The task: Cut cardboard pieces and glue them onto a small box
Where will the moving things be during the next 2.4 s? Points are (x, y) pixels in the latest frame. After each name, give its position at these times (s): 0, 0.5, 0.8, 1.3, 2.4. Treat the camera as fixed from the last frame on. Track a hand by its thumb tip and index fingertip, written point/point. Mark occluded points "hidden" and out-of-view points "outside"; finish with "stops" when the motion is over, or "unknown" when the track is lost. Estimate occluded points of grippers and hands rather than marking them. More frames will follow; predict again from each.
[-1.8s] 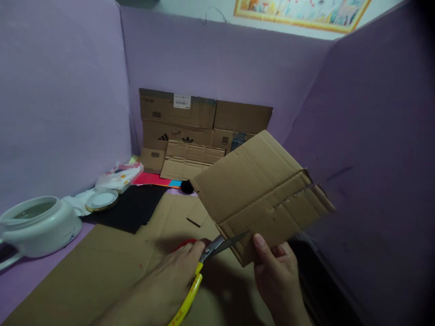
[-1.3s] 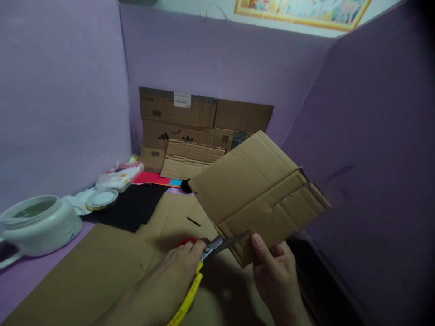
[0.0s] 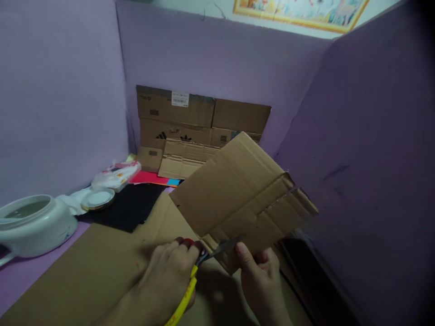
scissors with red and yellow handles: (202, 258) (203, 268) (205, 266) (203, 260) (217, 273)
wide cardboard piece: (235, 192) (228, 193) (234, 191) (233, 192) (242, 207)
left hand: (185, 278)/(197, 256) (185, 288)/(197, 272) (198, 269)/(204, 265) (198, 266)/(201, 266) (207, 284)/(210, 285)
right hand: (240, 241)/(238, 248) (241, 240)/(240, 238) (240, 237)/(241, 242) (237, 238)/(232, 235) (270, 234)/(267, 225)

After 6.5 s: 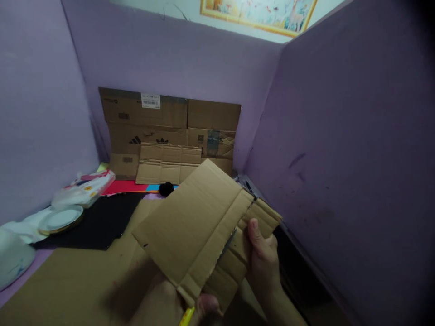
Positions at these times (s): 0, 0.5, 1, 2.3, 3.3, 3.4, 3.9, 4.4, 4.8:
scissors with red and yellow handles: (185, 294) (185, 276) (152, 298) (53, 213) (68, 182) (89, 169) (81, 176) (118, 150) (132, 140)
wide cardboard piece: (193, 226) (192, 217) (170, 236) (122, 207) (123, 180) (140, 175) (142, 176) (147, 174) (149, 174)
cardboard strip with white label: hidden (234, 248) (235, 240) (214, 225) (212, 224) (212, 224) (214, 212) (186, 172) (177, 169)
long plain cardboard strip: hidden (227, 235) (227, 235) (227, 235) (227, 235) (227, 235) (206, 215) hidden hidden
short narrow cardboard strip: hidden hidden (181, 200) (181, 200) (191, 212) (191, 213) (177, 189) (166, 169) (161, 177)
right hand: (250, 217)/(247, 206) (244, 211)/(237, 204) (238, 213)/(229, 214) (203, 202)/(203, 202) unknown

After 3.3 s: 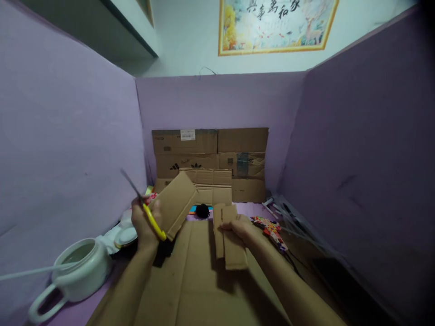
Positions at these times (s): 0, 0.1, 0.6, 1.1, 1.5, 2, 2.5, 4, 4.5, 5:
scissors with red and yellow handles: (144, 206) (155, 197) (148, 202) (166, 178) (175, 168) (182, 220) (183, 245) stops
wide cardboard piece: (174, 204) (186, 199) (186, 199) (186, 197) (186, 197) stops
cardboard strip with white label: (254, 251) (254, 251) (254, 237) (222, 195) (212, 190) (233, 228) (257, 278) (247, 266) (252, 286) (254, 282)
long plain cardboard strip: (277, 266) (277, 266) (248, 241) hidden hidden hidden hidden (239, 275) (234, 280) (223, 272)
short narrow cardboard strip: (236, 237) (236, 238) (219, 213) (206, 194) (198, 200) (208, 202) stops
left hand: (158, 203)/(148, 199) (169, 193)/(162, 189) (167, 196)/(157, 194) unknown

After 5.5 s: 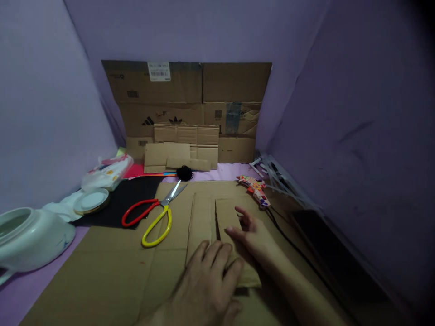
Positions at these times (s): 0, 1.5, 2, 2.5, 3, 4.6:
cardboard strip with white label: (231, 237) (232, 250) (231, 243) (233, 242) (232, 250) (249, 246)
left hand: (235, 296)/(241, 262) (231, 290)/(235, 280) (225, 267)/(230, 268) (224, 263)/(230, 252) (223, 269)/(228, 273) (224, 272)/(240, 253)
right hand: (224, 227)/(231, 207) (251, 280)/(234, 274) (243, 268)/(240, 268) (240, 259)/(241, 266) (239, 267)/(239, 267) (261, 229)/(250, 218)

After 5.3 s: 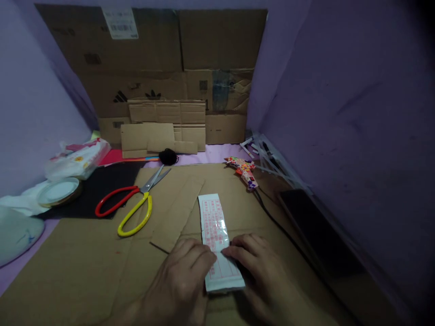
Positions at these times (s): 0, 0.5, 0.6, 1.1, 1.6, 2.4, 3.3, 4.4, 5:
cardboard strip with white label: (219, 243) (210, 222) (211, 222) (208, 218) (207, 220) (207, 220) (215, 248) (214, 243) (209, 246)
left hand: (201, 275)/(219, 266) (203, 234)/(203, 226) (203, 234)/(205, 237) (211, 235)/(210, 223) (212, 234)/(209, 226) (211, 241)/(199, 239) (212, 241)/(219, 219) (205, 216)/(212, 223) (197, 222)/(199, 237)
right hand: (241, 273)/(221, 257) (218, 237)/(227, 242) (216, 236)/(224, 236) (220, 228)/(225, 237) (216, 226)/(225, 219) (211, 233)/(216, 223) (213, 241)/(206, 227) (201, 261)/(207, 234) (200, 260)/(198, 242)

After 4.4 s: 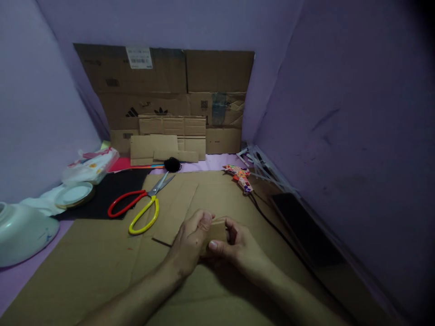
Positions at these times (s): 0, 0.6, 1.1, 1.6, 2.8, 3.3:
cardboard strip with white label: (217, 235) (213, 238) (220, 253) (206, 238) (209, 243) (212, 216)
left hand: (209, 212)/(215, 221) (202, 218)/(203, 233) (207, 232)/(206, 261) (194, 206)/(194, 229) (203, 217)/(209, 214) (211, 260)/(224, 241)
right hand: (208, 245)/(211, 229) (207, 244)/(204, 235) (218, 254)/(221, 272) (206, 260)/(207, 216) (223, 226)/(222, 226) (224, 265)/(225, 253)

